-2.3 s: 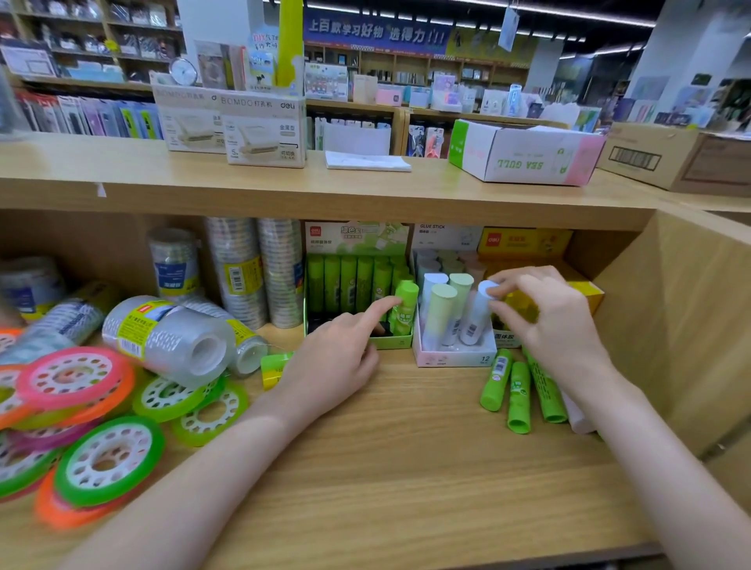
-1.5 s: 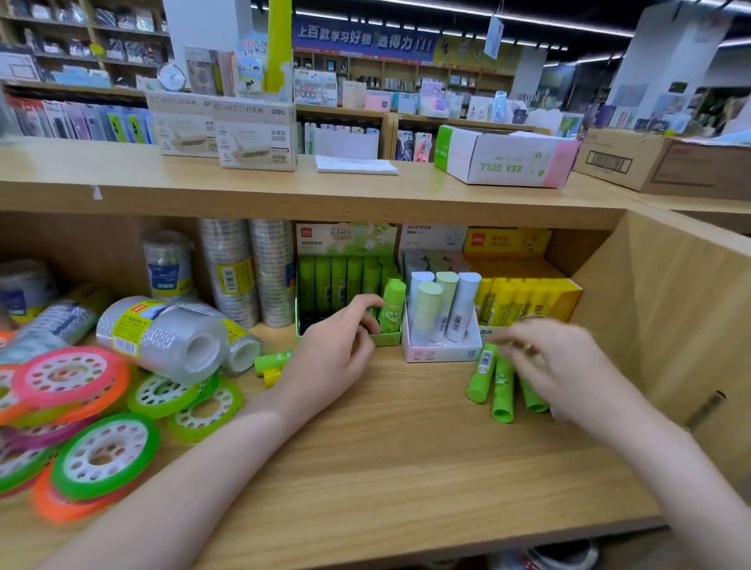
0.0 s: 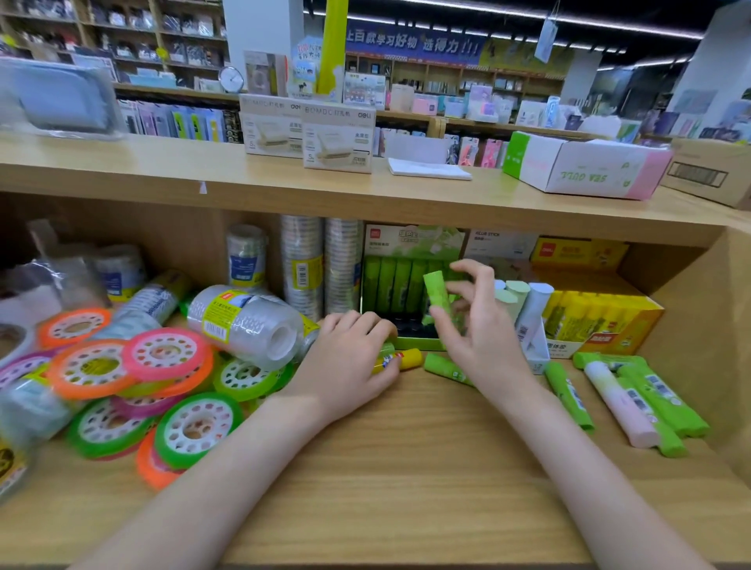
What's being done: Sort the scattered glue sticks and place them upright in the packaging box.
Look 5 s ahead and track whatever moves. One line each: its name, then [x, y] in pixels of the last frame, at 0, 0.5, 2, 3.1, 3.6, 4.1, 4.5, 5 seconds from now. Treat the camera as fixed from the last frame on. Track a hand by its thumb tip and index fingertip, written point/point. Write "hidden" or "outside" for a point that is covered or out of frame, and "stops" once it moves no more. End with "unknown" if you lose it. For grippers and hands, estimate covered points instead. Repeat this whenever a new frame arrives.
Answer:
green glue stick: [446, 368] [446, 368] [464, 378] [437, 308] [438, 306] [438, 306] [438, 306] hidden
green glue stick: [386, 350] [386, 350] [386, 350] [386, 350] [386, 350] [421, 371] [464, 322] [428, 307]
left hand: [398, 357]/[385, 344] [397, 355]/[385, 345] [398, 357]/[388, 343] [401, 358]/[389, 337] [382, 386]/[359, 330] [403, 395]/[395, 368] [392, 385]/[373, 370] [407, 374]/[389, 355]
right hand: [429, 307]/[445, 273] [426, 307]/[429, 273] [451, 366]/[453, 321] [454, 280]/[446, 274] [392, 353]/[373, 335] [417, 368]/[412, 349] [453, 312]/[445, 294] [428, 295]/[422, 276]

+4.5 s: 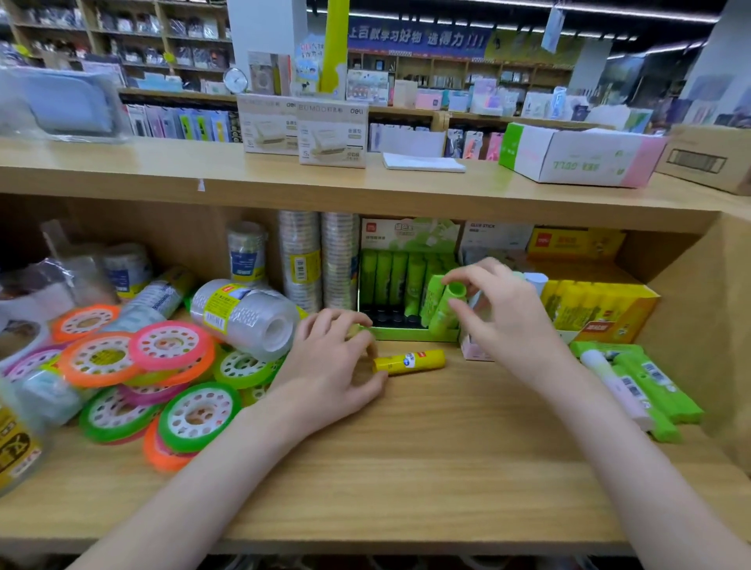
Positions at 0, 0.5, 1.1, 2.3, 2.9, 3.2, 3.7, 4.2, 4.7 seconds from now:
green glue stick: [447, 308] [419, 297] [427, 291] [440, 296] stops
yellow glue stick: [410, 361] [410, 361] [410, 361] [489, 343] [589, 320] [571, 293] [551, 305] stops
green glue stick: [564, 386] [564, 386] [564, 386] [564, 386] [564, 386] [564, 386] [564, 386] [569, 396] [484, 388]
green glue stick: [648, 408] [648, 408] [648, 408] [648, 408] [648, 408] [648, 408] [648, 408] [639, 400] [612, 445]
left hand: [387, 374]/[370, 360] [402, 363]/[386, 346] [396, 360]/[382, 348] [473, 351]/[472, 331] [484, 339]/[498, 309] [483, 336]/[495, 312] [485, 337]/[495, 315] [585, 418]/[589, 398] [494, 392]/[517, 359]
right hand: [446, 302]/[438, 285] [422, 286]/[417, 269] [427, 280]/[410, 257] [481, 373]/[475, 341] [592, 314]/[592, 298] [566, 286]/[583, 270] [596, 318]/[570, 275] [627, 418]/[614, 379] [584, 455]/[582, 428]

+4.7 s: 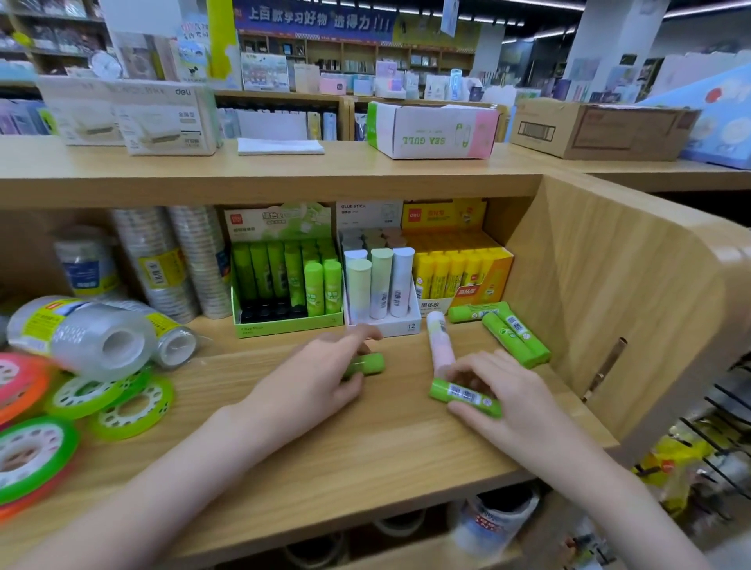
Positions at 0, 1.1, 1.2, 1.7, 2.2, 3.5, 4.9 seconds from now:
green glue stick: [363, 365] [292, 284] [295, 286] [293, 287] [293, 287] hidden hidden
green glue stick: [465, 397] [328, 327] [329, 325] [332, 313] [297, 283] [296, 290] [296, 290]
green glue stick: [476, 311] [476, 311] [476, 311] [476, 311] [476, 311] [476, 311] [493, 318]
green glue stick: [507, 338] [507, 338] [507, 338] [507, 338] [507, 338] [502, 357] [525, 358]
left hand: [371, 368]/[389, 332] [289, 269]/[277, 248] [294, 273]/[287, 252] [256, 311]/[269, 286] [241, 338]/[252, 343] [438, 346]/[448, 326] [466, 337]/[466, 322]
right hand: [448, 411]/[446, 387] [326, 321]/[332, 291] [328, 320]/[332, 291] [328, 329]/[328, 309] [292, 291]/[296, 268] [498, 377]/[491, 346] [523, 369]/[520, 350]

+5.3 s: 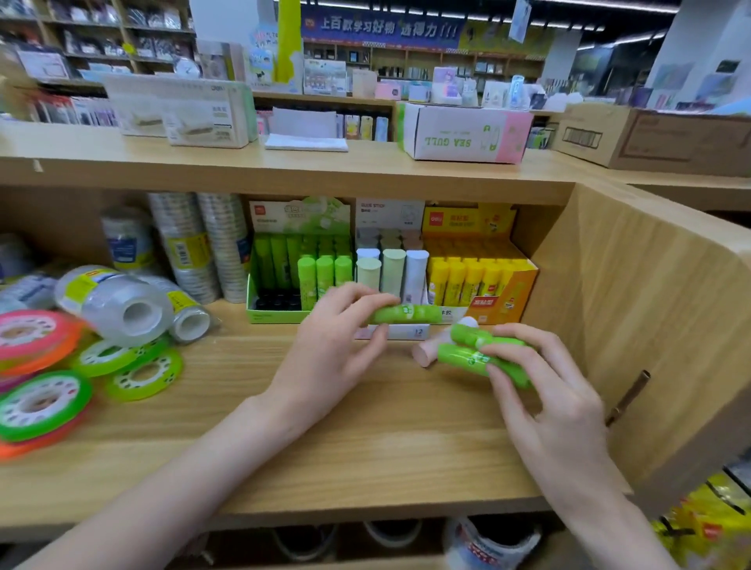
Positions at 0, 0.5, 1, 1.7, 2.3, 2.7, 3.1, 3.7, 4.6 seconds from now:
green glue stick: [406, 314] [243, 312] [224, 326] [198, 346] [198, 346] [198, 346] [198, 346] [198, 346] [251, 341]
green glue stick: [479, 363] [300, 356] [287, 355] [303, 340] [303, 340] [303, 340] [303, 340] [303, 340] [309, 350]
green glue stick: [483, 340] [317, 327] [309, 337] [314, 328] [314, 328] [314, 328] [314, 328] [314, 328] [290, 328]
pale pink glue stick: [437, 344] [437, 344] [437, 344] [384, 348] [388, 296] [406, 297] [409, 288] [409, 290] [382, 281]
left hand: [396, 323]/[403, 299] [247, 297]/[248, 278] [283, 331]/[301, 292] [310, 351]/[324, 334] [299, 338]/[311, 326] [300, 338]/[311, 326] [299, 339]/[311, 326] [298, 338]/[311, 326] [265, 343]/[272, 330]
right hand: [493, 366]/[484, 352] [325, 328]/[322, 310] [321, 350]/[320, 320] [383, 353]/[372, 316] [385, 291]/[408, 251] [406, 306]/[392, 284] [410, 288]/[431, 258] [421, 286]/[429, 265] [336, 362]/[334, 346]

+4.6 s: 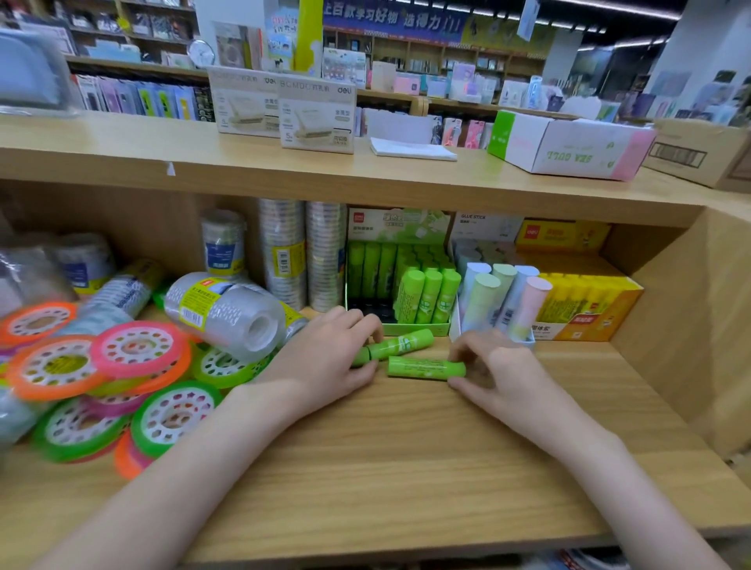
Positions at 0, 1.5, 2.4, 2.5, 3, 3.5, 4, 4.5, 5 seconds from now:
green glue stick: [360, 356] hidden [362, 348] [361, 347] [361, 346] [360, 350] [389, 371] [413, 298] [393, 284]
green glue stick: [426, 369] [401, 296] hidden hidden hidden hidden hidden hidden hidden
green glue stick: [400, 344] [399, 339] [415, 335] [415, 302] [390, 291] [386, 292] [386, 292] [386, 292] hidden
left hand: [381, 361]/[375, 344] [372, 344]/[362, 334] [369, 340]/[356, 323] [369, 341]/[354, 329] [371, 346]/[355, 337] [350, 320]/[361, 297] [330, 319]/[358, 297] [338, 339]/[353, 338] [344, 345]/[353, 343]
right hand: [447, 380]/[447, 364] [397, 267]/[399, 264] [425, 347]/[426, 326] [422, 313]/[426, 290] [403, 297]/[405, 276] [417, 300]/[403, 263] [385, 367]/[381, 348] [412, 302]/[403, 294] [391, 279]/[415, 265]

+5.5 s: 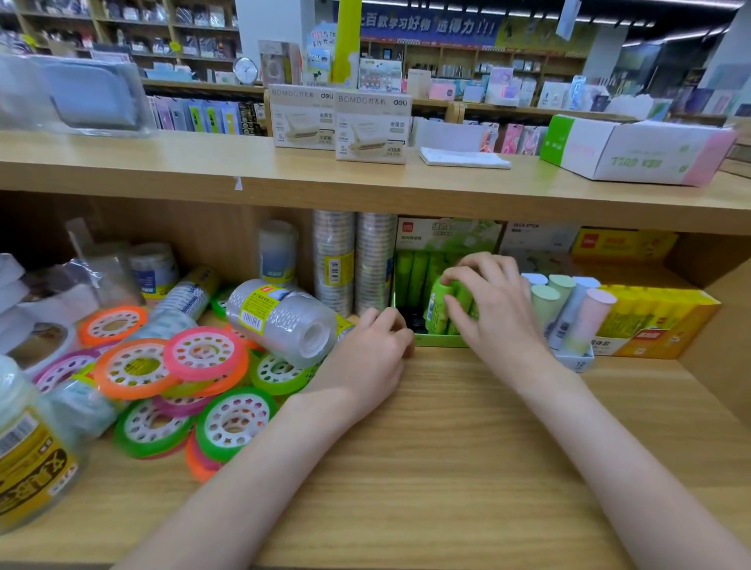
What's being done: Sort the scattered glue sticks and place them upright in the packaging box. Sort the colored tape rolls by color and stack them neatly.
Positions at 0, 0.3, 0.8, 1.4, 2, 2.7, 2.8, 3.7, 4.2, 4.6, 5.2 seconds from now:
narrow pack of clear tape rolls: [343, 326] [343, 326] [338, 332] [332, 339] [328, 345] [278, 272] [279, 275] [270, 300] stops
wide pack of clear tape rolls: [282, 321] [282, 321] [282, 321] [282, 321] [282, 321] [282, 321] [282, 321] [256, 323] [270, 315] [381, 315] [369, 315]
pink tape roll: [204, 351] [204, 351] [204, 351] [204, 351] [204, 351] [204, 351] [204, 351] [191, 384] [181, 387] [206, 390] [179, 386]
left hand: [389, 363]/[399, 361] [390, 356]/[401, 355] [378, 344]/[380, 342] [271, 380]/[269, 320] [240, 370]/[248, 327] [257, 358]/[244, 312] [255, 359]/[242, 315] [206, 390]/[214, 364] [222, 429]/[216, 385] [253, 412]/[252, 395] [257, 459]/[230, 441]
right hand: [444, 299]/[444, 284] [476, 333]/[472, 290] [477, 344]/[463, 329] [320, 360]/[317, 312] [344, 349]/[363, 318] [308, 300]/[305, 248] [307, 314]/[305, 249] [275, 344]/[252, 305] [312, 298]/[289, 275] [396, 273]/[368, 259] [339, 398]/[294, 373]

